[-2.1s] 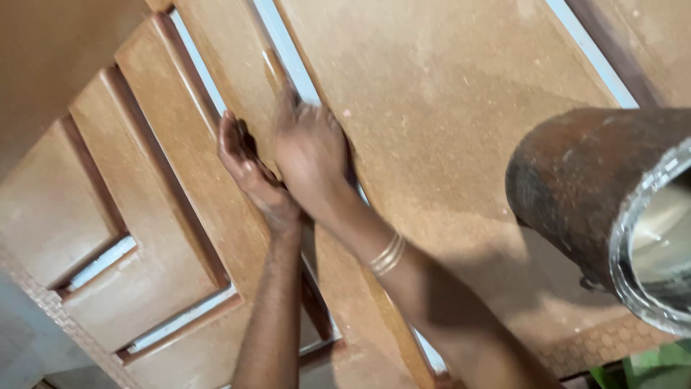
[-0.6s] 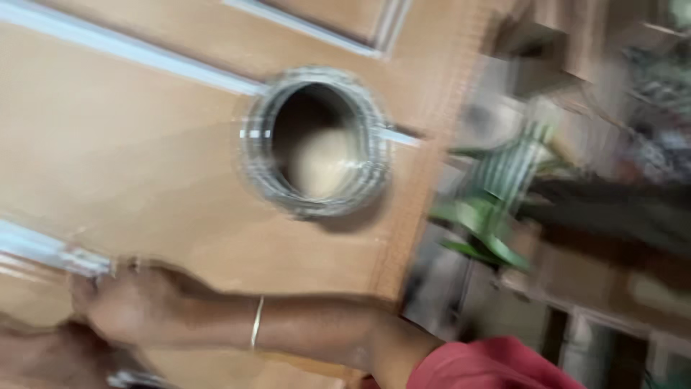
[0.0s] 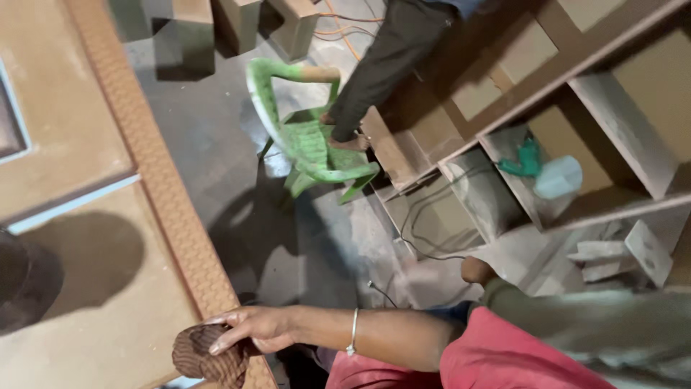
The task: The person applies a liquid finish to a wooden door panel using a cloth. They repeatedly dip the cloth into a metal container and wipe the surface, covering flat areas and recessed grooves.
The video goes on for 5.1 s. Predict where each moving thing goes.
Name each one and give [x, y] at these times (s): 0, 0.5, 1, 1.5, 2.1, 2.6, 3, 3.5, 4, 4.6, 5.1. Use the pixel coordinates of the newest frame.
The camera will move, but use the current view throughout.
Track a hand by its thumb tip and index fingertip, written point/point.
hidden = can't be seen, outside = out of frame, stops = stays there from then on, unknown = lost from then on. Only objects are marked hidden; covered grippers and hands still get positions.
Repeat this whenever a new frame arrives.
brown checked cloth: [209, 354] [296, 271] [390, 229] [380, 213] [369, 195] [351, 232] [288, 257] [75, 246] outside outside [46, 201]
right hand: [217, 348]/[196, 339] [298, 252]/[287, 251] [406, 242]/[395, 234] [381, 210]/[370, 199] [378, 199]/[362, 187] [360, 227]/[341, 213] [295, 240]/[278, 239] [60, 236]/[25, 246] outside outside/[2, 262] [20, 191]/[16, 206]

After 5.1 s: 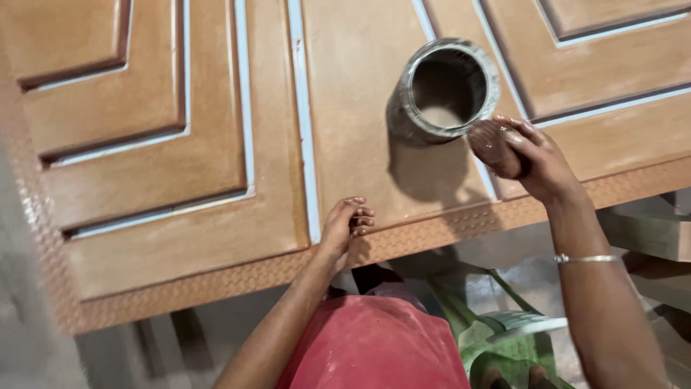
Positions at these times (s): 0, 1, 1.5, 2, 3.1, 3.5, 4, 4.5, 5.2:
brown checked cloth: [494, 148] [296, 231] [292, 194] [287, 158] [264, 27] [272, 219] [61, 262] [283, 199] [154, 275]
left hand: [352, 203]/[360, 202] [237, 170]/[220, 148] [284, 176]/[272, 151] [248, 163]/[242, 141] [236, 178]/[226, 159] [223, 208]/[210, 182] [55, 296]/[37, 296] [73, 290]/[53, 287] [61, 309]/[43, 302]
right hand: [509, 137]/[492, 127] [307, 256]/[287, 225] unknown

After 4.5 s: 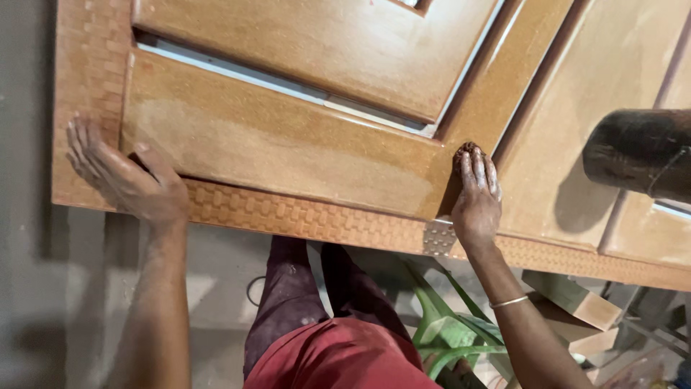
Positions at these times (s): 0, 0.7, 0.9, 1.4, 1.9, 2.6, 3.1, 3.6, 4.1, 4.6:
brown checked cloth: [468, 160] [257, 171] [430, 207] [136, 171] [424, 223] [131, 139] [104, 135] [75, 199] [380, 198] [542, 19]
left hand: [135, 140]/[91, 116] [110, 165]/[68, 136] [116, 154]/[79, 131] [37, 211]/[3, 172] [107, 148]/[45, 131] [56, 186]/outside [26, 200]/outside outside [307, 138]/[305, 99] [474, 35]/outside
right hand: [467, 193]/[461, 152] [259, 202]/[243, 177] [425, 231]/[422, 198] [144, 197]/[106, 164] [422, 236]/[410, 216] [137, 156]/[97, 121] [120, 135]/[64, 115] [76, 233]/[25, 200] [390, 233]/[377, 191] [545, 54]/[548, 5]

